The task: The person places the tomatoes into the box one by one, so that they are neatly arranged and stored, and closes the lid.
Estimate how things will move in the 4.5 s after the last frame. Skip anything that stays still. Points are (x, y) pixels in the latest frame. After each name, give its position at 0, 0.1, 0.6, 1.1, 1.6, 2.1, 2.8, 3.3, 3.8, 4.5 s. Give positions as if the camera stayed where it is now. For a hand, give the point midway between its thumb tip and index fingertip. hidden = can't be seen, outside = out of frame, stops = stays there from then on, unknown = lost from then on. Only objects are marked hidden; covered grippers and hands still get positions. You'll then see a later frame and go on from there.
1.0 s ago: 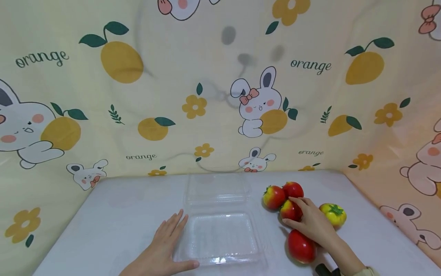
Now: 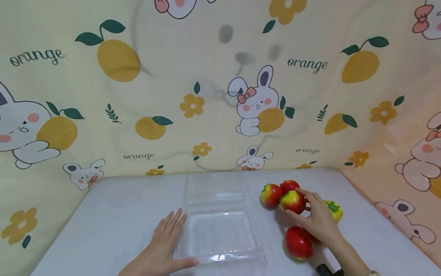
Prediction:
red and yellow tomato: (292, 202) (292, 203) (288, 200) (278, 198) (268, 198) (255, 199) (239, 203) (228, 209) (217, 214) (206, 217)
right hand: (295, 201) (295, 200) (292, 198) (282, 197) (271, 197) (257, 197) (241, 202) (231, 207) (219, 212) (206, 217)

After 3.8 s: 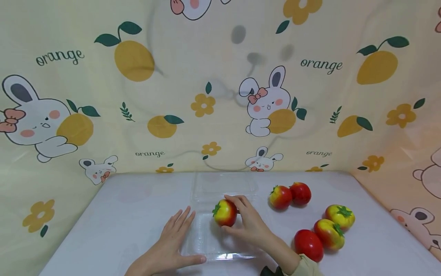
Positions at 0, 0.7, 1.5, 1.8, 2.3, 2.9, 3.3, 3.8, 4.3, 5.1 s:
red and yellow tomato: (225, 213) (214, 216) (206, 218) stops
right hand: (227, 212) (215, 216) (210, 218) (211, 216) (212, 217) (228, 212) (242, 210) (261, 209) (275, 214) (290, 233)

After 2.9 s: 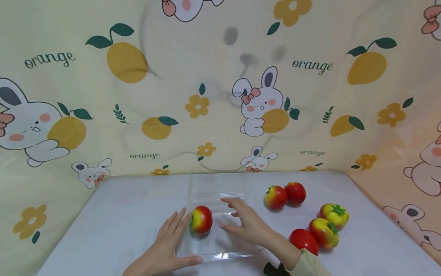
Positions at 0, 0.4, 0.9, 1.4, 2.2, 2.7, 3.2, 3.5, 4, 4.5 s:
red and yellow tomato: (304, 244) (304, 244) (304, 244) (304, 244) (304, 244) (302, 245) (302, 245) (302, 244) (300, 237) (293, 230)
right hand: (224, 212) (238, 209) (256, 208) (271, 213) (286, 231) (292, 247) (297, 250) (297, 250) (293, 240) (288, 230)

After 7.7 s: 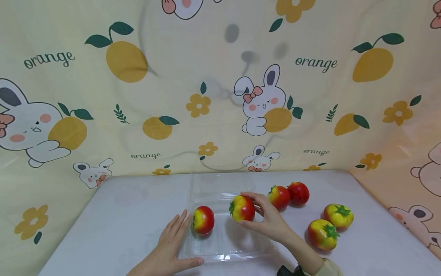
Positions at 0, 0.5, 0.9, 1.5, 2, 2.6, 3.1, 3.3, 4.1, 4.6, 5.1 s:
red and yellow tomato: (243, 209) (234, 212) (229, 216) (227, 218) stops
right hand: (244, 207) (236, 210) (231, 214) (228, 215) (227, 215) (231, 214) (242, 205) (247, 202) (265, 192) (275, 189) (276, 193)

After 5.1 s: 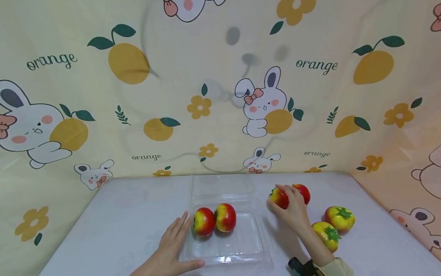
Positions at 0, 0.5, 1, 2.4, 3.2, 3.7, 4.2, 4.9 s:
red and yellow tomato: (279, 199) (278, 199) (276, 200) (261, 197) (249, 211) (248, 215) stops
right hand: (277, 195) (277, 198) (274, 198) (265, 194) (252, 209) (248, 213) (249, 213) (256, 202)

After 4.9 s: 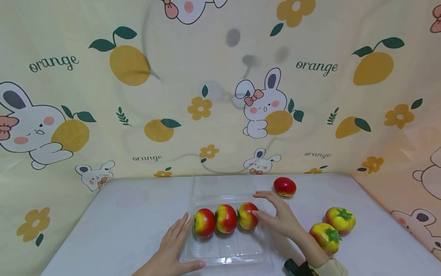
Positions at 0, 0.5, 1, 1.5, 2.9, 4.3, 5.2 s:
right hand: (257, 203) (263, 192) (274, 180) (278, 176) (280, 181) stops

